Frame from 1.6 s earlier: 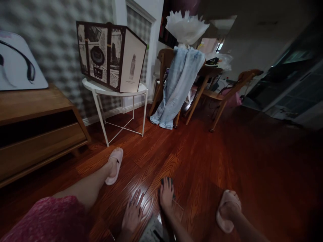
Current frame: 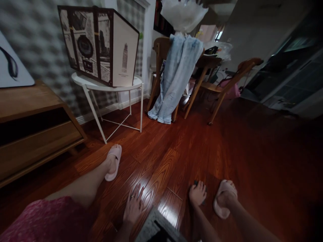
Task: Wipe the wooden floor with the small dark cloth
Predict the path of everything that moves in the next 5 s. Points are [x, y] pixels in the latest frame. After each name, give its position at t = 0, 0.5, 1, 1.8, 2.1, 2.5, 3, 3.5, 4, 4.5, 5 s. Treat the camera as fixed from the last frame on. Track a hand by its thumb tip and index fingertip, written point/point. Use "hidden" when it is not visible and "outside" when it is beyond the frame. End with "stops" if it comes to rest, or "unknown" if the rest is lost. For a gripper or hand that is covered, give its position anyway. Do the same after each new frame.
small dark teal cloth: [199, 190] [158, 183] [189, 176] [182, 165] [209, 185] [165, 188] [198, 186] [169, 180] [188, 182] [165, 185] [192, 184]
left hand: [138, 201]/[143, 187] [138, 200]/[144, 187] [139, 201]/[144, 187] [137, 200]/[143, 187] [138, 199]/[143, 186] [137, 198]/[143, 186] [145, 193]/[143, 182] [141, 177]/[141, 163] [145, 200]/[147, 185] stops
right hand: [196, 186]/[201, 180] [155, 186]/[151, 175] [185, 170]/[191, 165] [180, 164]/[180, 157] [206, 183]/[210, 178] [158, 188]/[160, 177] [196, 185]/[194, 175] [165, 180]/[166, 169] [186, 181]/[185, 173] [161, 185]/[163, 174] [188, 181]/[188, 173]

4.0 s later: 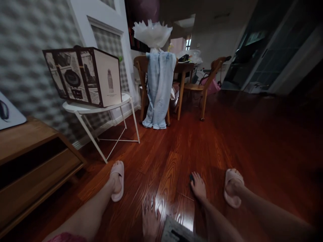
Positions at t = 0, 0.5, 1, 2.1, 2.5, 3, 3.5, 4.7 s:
small dark teal cloth: [195, 182] [174, 191] [200, 182] [193, 189] [179, 186] [186, 188] [195, 181] [200, 187]
right hand: [193, 181]/[191, 173] [170, 192]/[169, 180] [195, 180]/[193, 172] [188, 187]/[189, 179] [177, 187]/[174, 178] [181, 188]/[181, 178] [192, 180]/[191, 173] [196, 184]/[199, 177]

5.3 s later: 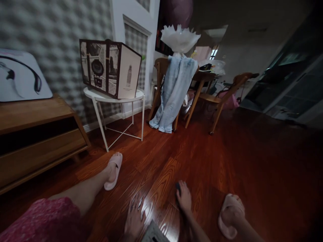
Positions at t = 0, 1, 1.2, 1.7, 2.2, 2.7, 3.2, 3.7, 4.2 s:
small dark teal cloth: [181, 190] [191, 194] [197, 204] [169, 191] [183, 198] [185, 192] [171, 195] [196, 198] [163, 196]
right hand: [179, 190]/[178, 182] [189, 192]/[189, 185] [193, 199]/[197, 192] [167, 193]/[164, 184] [179, 197]/[182, 188] [183, 192]/[182, 184] [167, 195]/[169, 186] [194, 195]/[194, 188] [157, 197]/[158, 186]

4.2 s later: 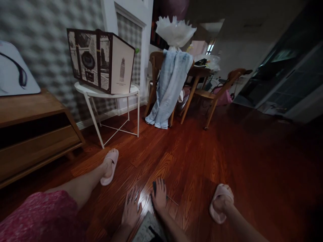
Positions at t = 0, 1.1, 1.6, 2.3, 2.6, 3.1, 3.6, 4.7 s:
small dark teal cloth: [159, 189] [149, 193] [191, 191] [149, 187] [149, 187] [151, 186] [125, 176] [156, 190]
left hand: [139, 202]/[141, 189] [138, 202]/[141, 190] [138, 202]/[141, 189] [140, 201]/[141, 188] [140, 201]/[141, 188] [157, 192]/[157, 179] [132, 175]/[129, 168] [161, 199]/[164, 187]
right hand: [154, 190]/[155, 180] [145, 195]/[144, 183] [188, 188]/[191, 183] [154, 185]/[152, 176] [166, 190]/[167, 181] stops

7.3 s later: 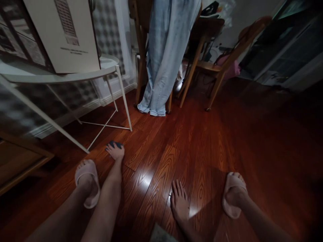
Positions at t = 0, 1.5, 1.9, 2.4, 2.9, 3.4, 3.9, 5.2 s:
small dark teal cloth: [116, 148] [141, 189] [133, 199] [130, 182] [157, 188] [155, 189] [173, 175] [181, 186]
left hand: [122, 146]/[114, 144] [144, 195]/[145, 182] [128, 212]/[141, 199] [134, 186]/[134, 175] [156, 192]/[156, 180] [122, 179]/[119, 171] [125, 185]/[122, 177] [136, 204]/[135, 189]
right hand: [173, 194]/[174, 181] [172, 190]/[171, 179] [171, 189]/[171, 178] [172, 190]/[171, 179] [172, 190]/[171, 179] [171, 189]/[171, 177] [168, 182]/[166, 172] [173, 185]/[177, 175]

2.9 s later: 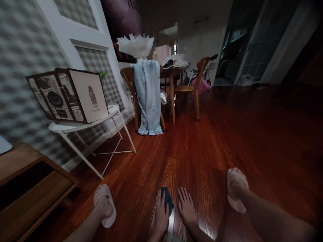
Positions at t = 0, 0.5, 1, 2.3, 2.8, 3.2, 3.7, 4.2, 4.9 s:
small dark teal cloth: [165, 201] [163, 203] [178, 186] [186, 193] [191, 184] [182, 195] [191, 184] [170, 197] [153, 184]
left hand: [164, 205]/[163, 192] [132, 196]/[128, 189] [136, 203]/[132, 196] [147, 219]/[144, 204] [147, 219]/[143, 204] [146, 219]/[143, 204] [147, 219]/[143, 204] [146, 219]/[143, 205] [149, 219]/[145, 205]
right hand: [179, 201]/[177, 189] [178, 199]/[176, 188] [174, 193]/[171, 184] [178, 193]/[180, 184] [185, 184]/[185, 176] [175, 197]/[176, 186] [187, 185]/[185, 178] [165, 203]/[164, 191] unknown

